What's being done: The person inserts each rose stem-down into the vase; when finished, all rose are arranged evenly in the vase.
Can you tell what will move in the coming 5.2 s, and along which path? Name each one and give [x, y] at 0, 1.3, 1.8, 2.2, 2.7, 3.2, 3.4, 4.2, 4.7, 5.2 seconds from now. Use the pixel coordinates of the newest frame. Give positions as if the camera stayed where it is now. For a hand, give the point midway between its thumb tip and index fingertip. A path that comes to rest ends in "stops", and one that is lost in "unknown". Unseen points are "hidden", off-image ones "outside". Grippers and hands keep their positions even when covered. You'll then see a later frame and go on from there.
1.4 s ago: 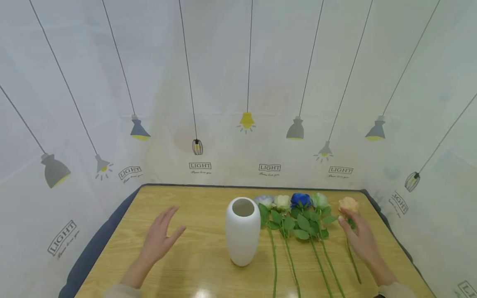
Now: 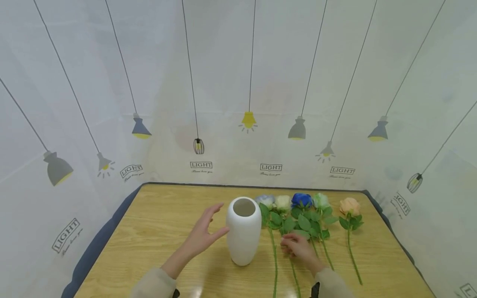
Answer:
pale blue-white rose: [265, 201] [265, 201] [264, 201] [265, 200] [278, 181] [288, 160] [293, 150] [297, 103] [297, 71] [287, 66]
left hand: [228, 212] [237, 207] stops
right hand: [280, 233] [274, 237] [274, 237] [277, 235] [284, 226] [292, 211] [295, 204] [295, 171] [286, 151] [272, 150]

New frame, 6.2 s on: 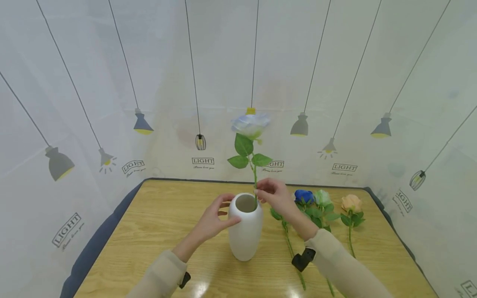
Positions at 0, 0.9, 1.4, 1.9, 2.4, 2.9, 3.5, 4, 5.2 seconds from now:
pale blue-white rose: [251, 126] [247, 137] [245, 147] [251, 164] [249, 164] stops
right hand: [255, 187] [254, 195] [253, 195] [255, 190] [248, 184] [246, 184] [246, 183] [263, 179] [287, 220]

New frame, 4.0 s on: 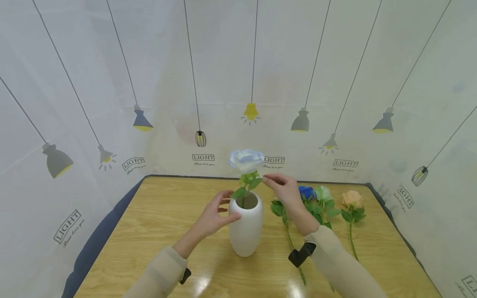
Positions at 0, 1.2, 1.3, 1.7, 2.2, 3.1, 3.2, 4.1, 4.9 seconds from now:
cream rose: [287, 192] [287, 192] [287, 192] [284, 193] [286, 194] [283, 165] [283, 159] [294, 103] [325, 74]
right hand: [263, 176] [287, 216] [287, 219] [286, 225] [285, 225] [292, 209] [292, 204] [293, 169] [292, 149]

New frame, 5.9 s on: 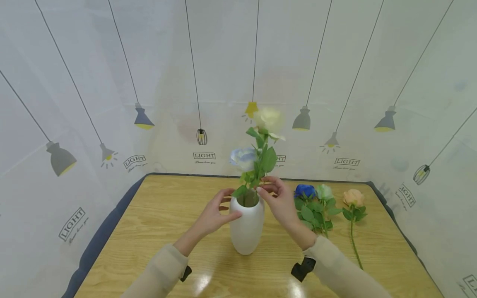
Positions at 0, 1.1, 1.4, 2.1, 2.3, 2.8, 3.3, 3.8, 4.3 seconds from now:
cream rose: [268, 121] [284, 141] [285, 141] [273, 152] [266, 159] [263, 167] [265, 172] [267, 181] [268, 181]
right hand: [259, 182] [266, 183] [272, 165] [263, 166] [258, 172] [254, 177] [257, 182] [271, 195] [295, 194]

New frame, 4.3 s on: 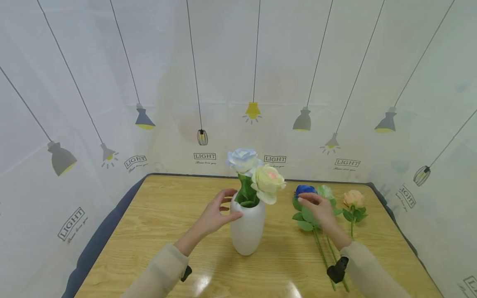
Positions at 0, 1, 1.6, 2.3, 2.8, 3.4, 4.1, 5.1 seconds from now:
deep blue rose: [305, 190] [305, 190] [305, 190] [304, 192] [303, 191] [288, 182] [281, 156] [282, 111]
right hand: [296, 195] [313, 220] [313, 226] [311, 230] [312, 228] [306, 220] [304, 204] [302, 179]

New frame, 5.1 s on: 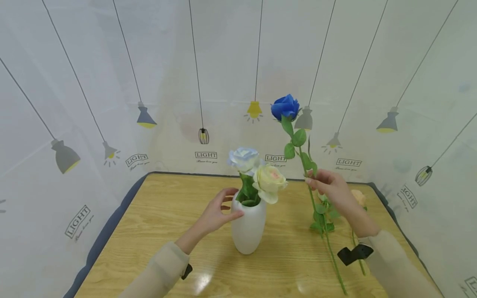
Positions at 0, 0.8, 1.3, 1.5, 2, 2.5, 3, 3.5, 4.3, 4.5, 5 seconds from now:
deep blue rose: [285, 108] [265, 70] [263, 50] [260, 50] [231, 91] [231, 112] [226, 138] [227, 146] [229, 155] stops
right hand: [304, 178] [287, 159] [264, 150] [259, 149] [249, 168] [251, 181] [250, 196] [253, 199] [254, 182] [248, 174] [239, 175]

